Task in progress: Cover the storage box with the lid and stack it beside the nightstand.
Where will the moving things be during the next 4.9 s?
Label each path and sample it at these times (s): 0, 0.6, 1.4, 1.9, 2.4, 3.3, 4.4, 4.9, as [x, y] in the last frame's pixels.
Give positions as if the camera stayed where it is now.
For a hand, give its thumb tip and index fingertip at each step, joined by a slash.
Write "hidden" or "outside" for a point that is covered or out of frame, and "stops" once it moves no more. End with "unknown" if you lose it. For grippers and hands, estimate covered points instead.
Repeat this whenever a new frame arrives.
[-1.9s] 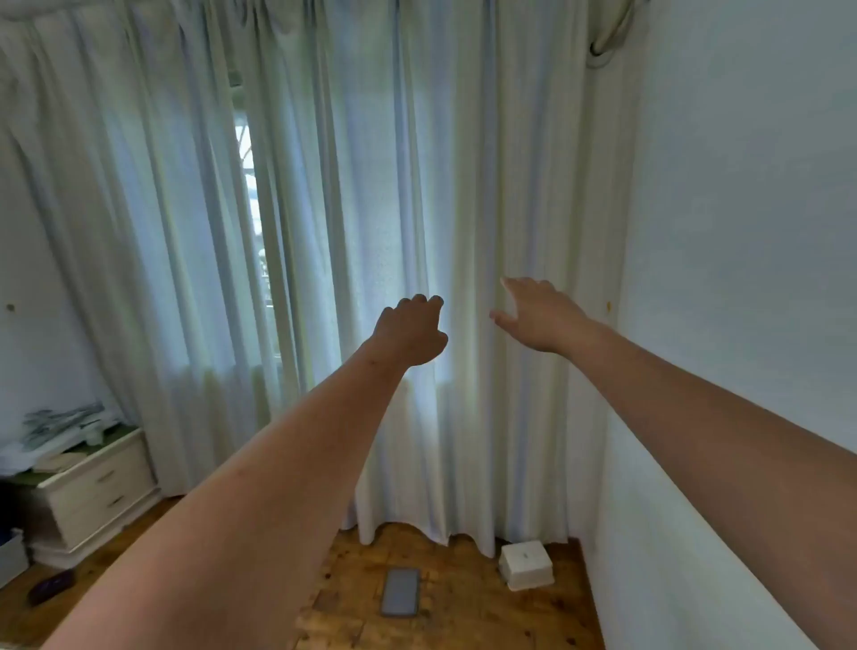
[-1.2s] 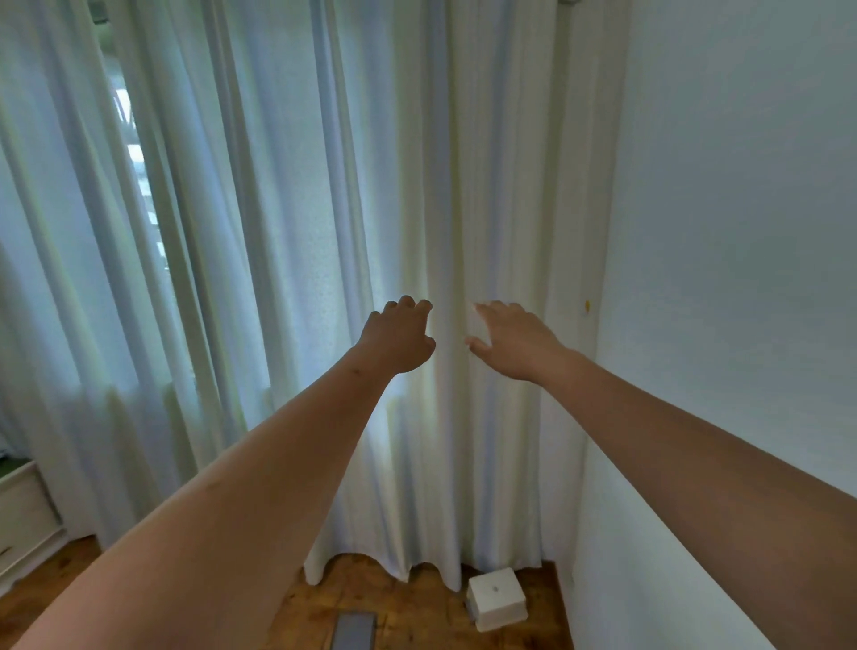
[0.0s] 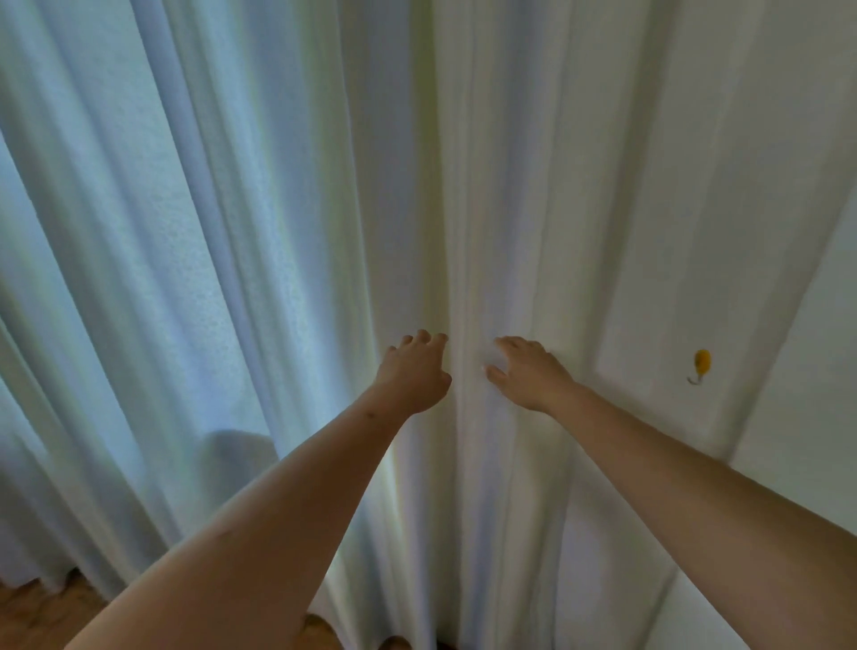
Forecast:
left hand: [440, 371]/[441, 334] [454, 484]/[453, 464] outside outside outside outside outside outside
right hand: [485, 366]/[498, 337] [492, 482]/[505, 466] outside outside outside outside outside outside

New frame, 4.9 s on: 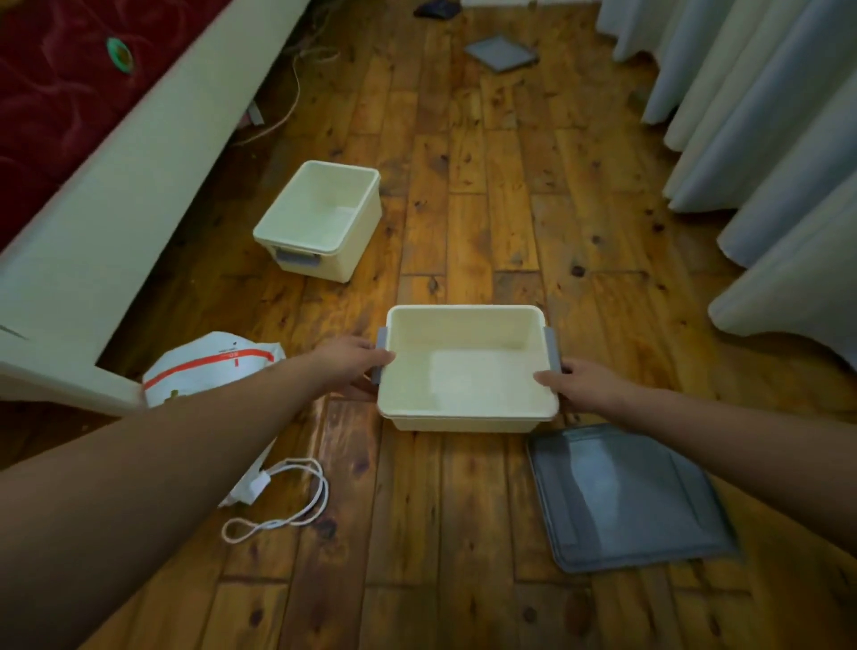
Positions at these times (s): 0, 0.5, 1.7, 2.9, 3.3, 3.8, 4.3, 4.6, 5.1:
cream plastic storage box: [467, 367] [478, 421] stops
gray plastic lid: [629, 496] [629, 496] [654, 504] [459, 335] [468, 363] [466, 364] [464, 362] stops
left hand: [394, 355]/[387, 361] [527, 354]/[520, 370] [601, 481]/[580, 461] [380, 336]/[378, 329] [398, 346]/[382, 347] [417, 323]/[394, 286] [521, 383]/[523, 325] [522, 384]/[522, 327] [361, 323]/[375, 362]
right hand: [533, 372]/[535, 372] [632, 373]/[654, 373] [700, 393]/[721, 454] [511, 362]/[534, 325] [544, 357]/[545, 365] [539, 352]/[559, 367] [560, 331]/[550, 361] [544, 353]/[552, 363] [414, 379]/[408, 335]

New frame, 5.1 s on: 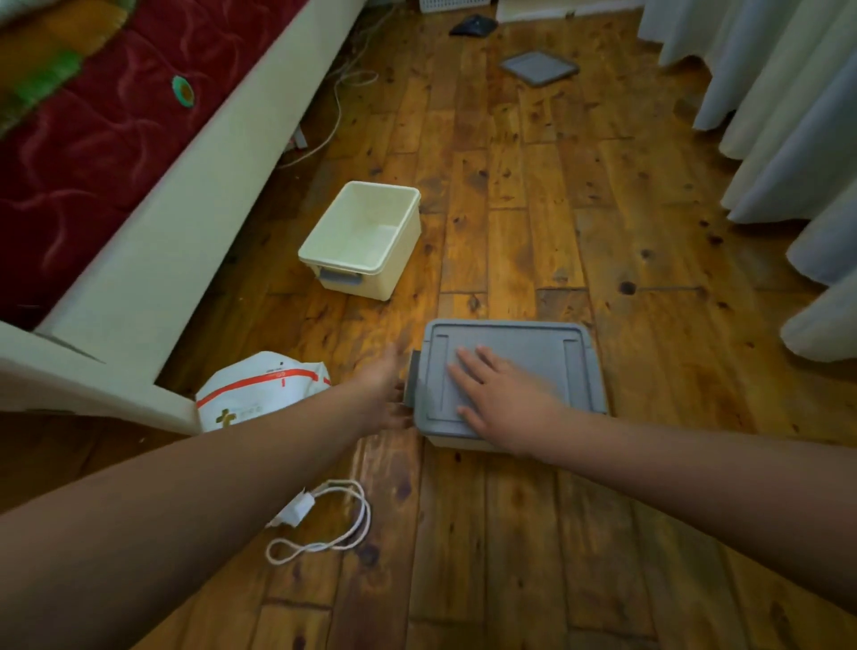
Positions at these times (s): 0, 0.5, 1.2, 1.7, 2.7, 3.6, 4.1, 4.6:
cream plastic storage box: [469, 442] [469, 442] [528, 427] hidden hidden outside outside outside
gray plastic lid: [510, 379] [509, 381] [526, 360] hidden hidden outside outside outside
left hand: [403, 344]/[416, 383] [416, 320]/[415, 365] [456, 306]/[444, 337] unknown
right hand: [457, 403]/[450, 356] [458, 404]/[451, 360] [577, 330]/[588, 338] unknown

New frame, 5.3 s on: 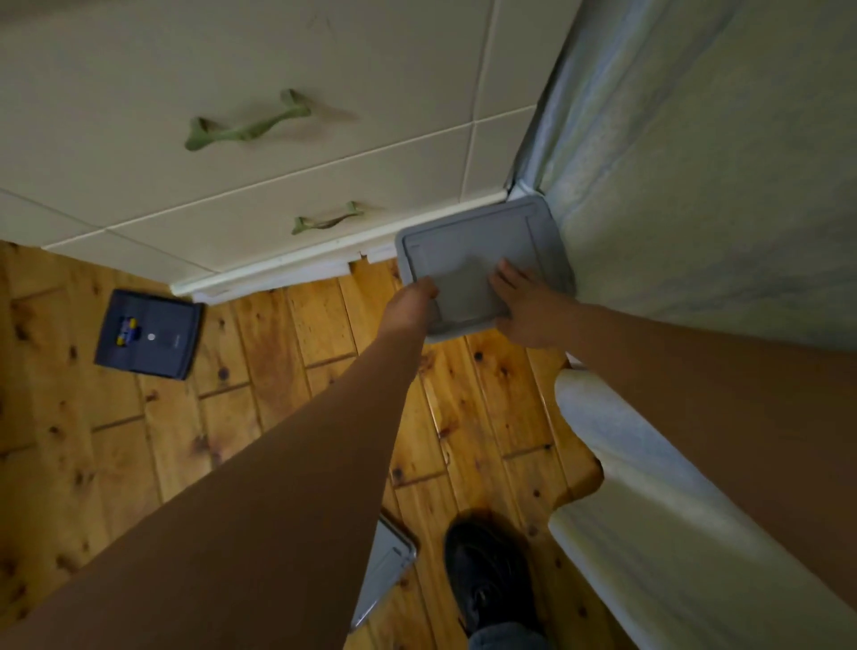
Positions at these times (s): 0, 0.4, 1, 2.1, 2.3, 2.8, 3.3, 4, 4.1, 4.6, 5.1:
cream plastic storage box: outside outside outside outside outside outside outside outside outside [125, 618] [228, 451]
left hand: [434, 289]/[428, 291] [347, 333]/[320, 322] unknown
right hand: [495, 315]/[497, 267] [445, 362]/[455, 303] outside outside outside outside outside outside outside [218, 626]/[227, 579] [286, 434]/[309, 432]

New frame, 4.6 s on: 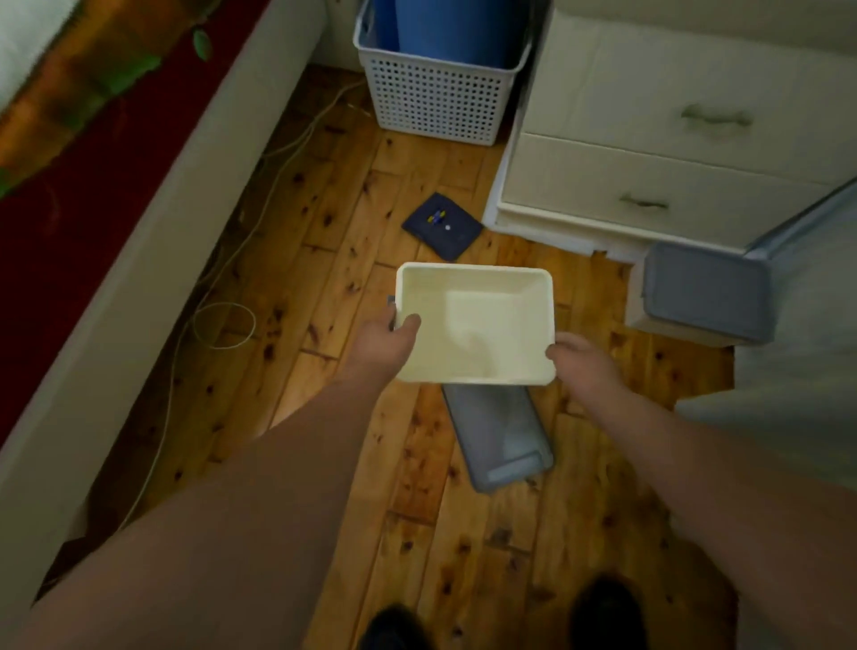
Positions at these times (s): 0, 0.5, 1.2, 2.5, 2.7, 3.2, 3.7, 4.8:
cream plastic storage box: [474, 324] [489, 306] [480, 347] stops
gray plastic lid: [495, 432] [495, 432] [502, 421] [487, 312] [485, 302] [481, 303] [481, 306] [494, 334]
left hand: [414, 312]/[401, 299] [435, 296]/[433, 283] [459, 382]/[456, 385] [448, 293]/[447, 281] [445, 273]/[438, 273] [428, 284]/[416, 262] [506, 316]/[512, 286] [412, 326]/[430, 330]
right hand: [551, 344]/[544, 335] [541, 311]/[543, 323] [522, 377]/[526, 388] [539, 298]/[553, 302] [526, 304]/[534, 313] [519, 299]/[530, 298] [529, 299]/[534, 294] [453, 341]/[449, 305]

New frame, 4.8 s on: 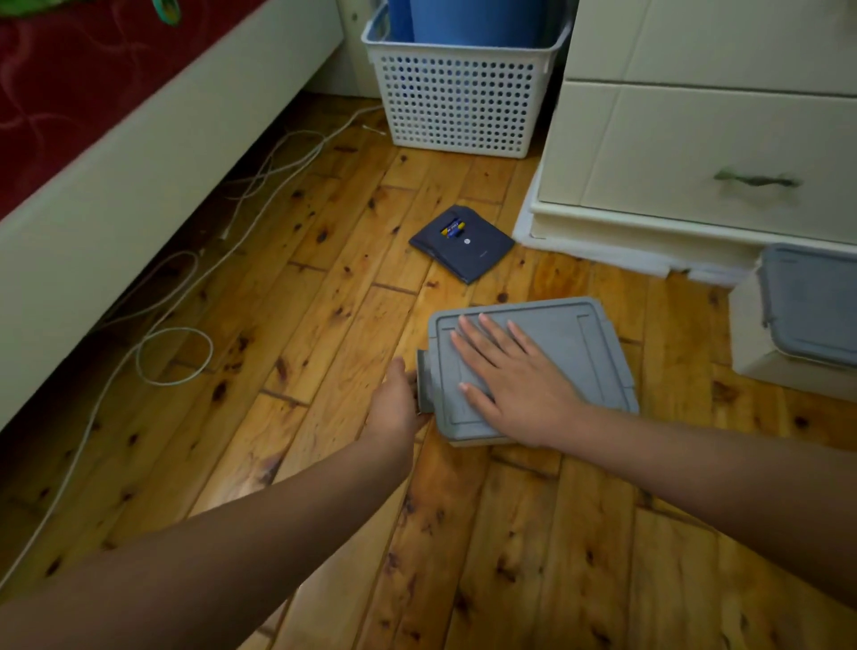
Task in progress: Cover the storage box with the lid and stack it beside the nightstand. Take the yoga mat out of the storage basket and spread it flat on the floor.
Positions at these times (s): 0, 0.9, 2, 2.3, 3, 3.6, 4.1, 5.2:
cream plastic storage box: [489, 440] [554, 433] outside outside outside outside stops
gray plastic lid: [529, 370] [568, 363] outside outside outside outside stops
left hand: [401, 357]/[430, 366] [465, 326]/[484, 358] outside outside/[827, 214] outside/[820, 214] outside unknown
right hand: [463, 381]/[459, 328] [628, 343]/[624, 345] outside outside outside outside unknown

